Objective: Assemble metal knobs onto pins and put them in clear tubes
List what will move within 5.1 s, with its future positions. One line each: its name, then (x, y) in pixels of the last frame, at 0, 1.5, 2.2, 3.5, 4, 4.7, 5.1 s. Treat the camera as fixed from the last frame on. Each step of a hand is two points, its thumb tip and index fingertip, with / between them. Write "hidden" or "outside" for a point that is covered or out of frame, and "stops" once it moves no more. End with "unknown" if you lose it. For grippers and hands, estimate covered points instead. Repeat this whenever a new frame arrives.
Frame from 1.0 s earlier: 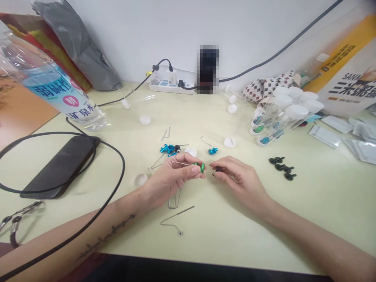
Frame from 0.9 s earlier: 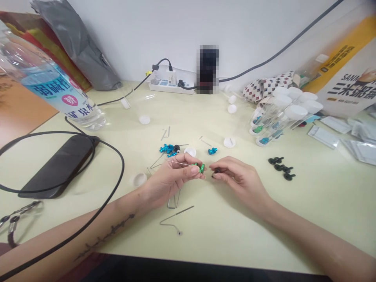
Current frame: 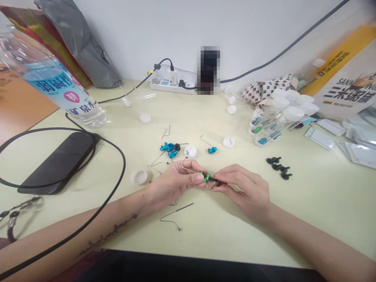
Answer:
green metal knob with bent wire pin: (203, 177) (203, 178) (203, 178) (203, 179) (203, 179) (203, 178) (200, 169)
black thumb screw: (216, 181) (215, 182) (215, 182) (216, 181) (216, 181) (215, 180) (211, 171)
left hand: (204, 178)/(205, 175) (206, 181)/(204, 177) (207, 183)/(205, 178) (207, 186)/(205, 177) (208, 187)/(205, 178) (207, 183)/(205, 177) (201, 173)/(200, 169)
right hand: (218, 186)/(216, 182) (217, 188)/(215, 185) (217, 189)/(214, 182) (215, 190)/(215, 182) (215, 190)/(216, 185) (216, 185)/(216, 183) (216, 183)/(214, 162)

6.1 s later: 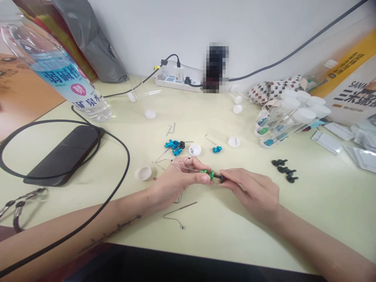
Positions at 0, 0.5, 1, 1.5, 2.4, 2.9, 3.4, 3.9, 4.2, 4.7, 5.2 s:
right hand: (226, 183)/(219, 176) (225, 184)/(220, 176) (225, 184)/(220, 176) (225, 184)/(221, 177) (225, 179)/(220, 172) (226, 182)/(221, 177) (225, 182)/(221, 177) (226, 182)/(220, 176) (226, 182)/(220, 176) (224, 180)/(223, 166) (225, 181)/(222, 176)

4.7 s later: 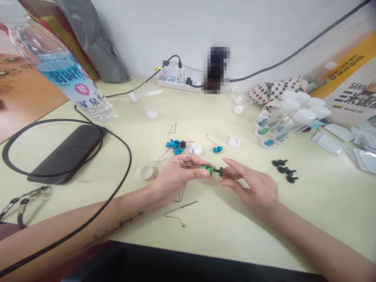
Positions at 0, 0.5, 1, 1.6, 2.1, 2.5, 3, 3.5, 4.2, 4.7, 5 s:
black thumb screw: (219, 171) (221, 176) (220, 176) (221, 177) (221, 177) (221, 177) (221, 178) (221, 176) (221, 178) stops
left hand: (210, 174)/(205, 167) (213, 179)/(209, 172) (213, 179)/(209, 172) (213, 180)/(209, 173) (213, 180)/(209, 174) (213, 180)/(210, 174) (214, 180)/(210, 174) (212, 177)/(208, 171) (213, 180)/(208, 173) stops
right hand: (225, 179)/(224, 165) (226, 181)/(223, 175) (226, 181)/(223, 175) (226, 181)/(222, 175) (226, 181)/(222, 175) (226, 182)/(221, 175) (225, 182)/(221, 175) (224, 182)/(220, 170) (226, 182)/(222, 176) stops

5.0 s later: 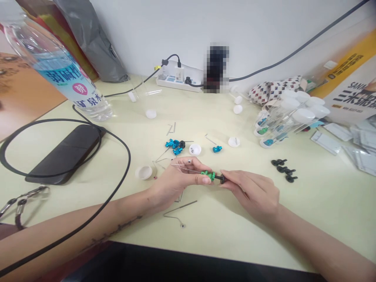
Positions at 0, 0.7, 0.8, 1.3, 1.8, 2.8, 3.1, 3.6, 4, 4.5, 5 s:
right hand: (225, 184)/(222, 176) (225, 183)/(221, 176) (224, 183)/(221, 175) (222, 183)/(223, 166) (226, 183)/(222, 176) (225, 183)/(222, 176) (225, 183)/(222, 175) (224, 182)/(222, 171) (226, 183)/(222, 176) (225, 184)/(221, 176) (224, 181)/(221, 171)

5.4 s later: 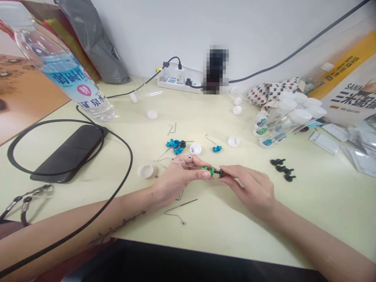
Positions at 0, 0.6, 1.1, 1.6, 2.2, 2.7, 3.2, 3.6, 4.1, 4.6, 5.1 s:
green metal knob with bent wire pin: (207, 170) (208, 172) (208, 169) (213, 172) (212, 167) (210, 160) (207, 158) (206, 158) (209, 162) (208, 161) (206, 164)
black thumb screw: (219, 173) (220, 174) (219, 171) (222, 173) (221, 167) (219, 161) (214, 160) (215, 162) (217, 165) (217, 164) (218, 168)
left hand: (210, 174)/(206, 169) (213, 177)/(209, 171) (210, 173)/(207, 168) (214, 177)/(212, 170) (212, 170)/(209, 165) (211, 162)/(207, 160) (207, 157)/(203, 159) (208, 159)/(202, 160) (211, 164)/(207, 163) (211, 164)/(206, 162) (210, 169)/(207, 163)
right hand: (225, 177)/(221, 170) (224, 180)/(220, 173) (224, 181)/(220, 165) (228, 155)/(217, 163) (222, 155)/(216, 164) (225, 156)/(217, 155) (219, 170)/(217, 154) (218, 171)/(216, 161) (219, 170)/(215, 163) (218, 170)/(217, 163) (220, 172)/(218, 166)

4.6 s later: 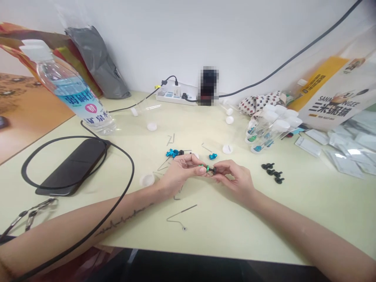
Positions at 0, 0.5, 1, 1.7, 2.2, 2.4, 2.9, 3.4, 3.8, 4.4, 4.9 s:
green metal knob with bent wire pin: (206, 168) (204, 171) (205, 178) stops
black thumb screw: (213, 170) (214, 174) (215, 182) stops
left hand: (208, 170)/(204, 169) (207, 175)/(205, 170) (208, 186)/(207, 178) (210, 190)/(209, 179) stops
right hand: (215, 176)/(214, 169) (216, 177)/(214, 172) (218, 185)/(215, 179) (219, 185)/(214, 180) (219, 182)/(210, 178) (219, 181)/(212, 178) (218, 182)/(211, 180) (219, 184)/(213, 185) (219, 183)/(214, 187) (218, 182)/(215, 180) (216, 183)/(213, 181)

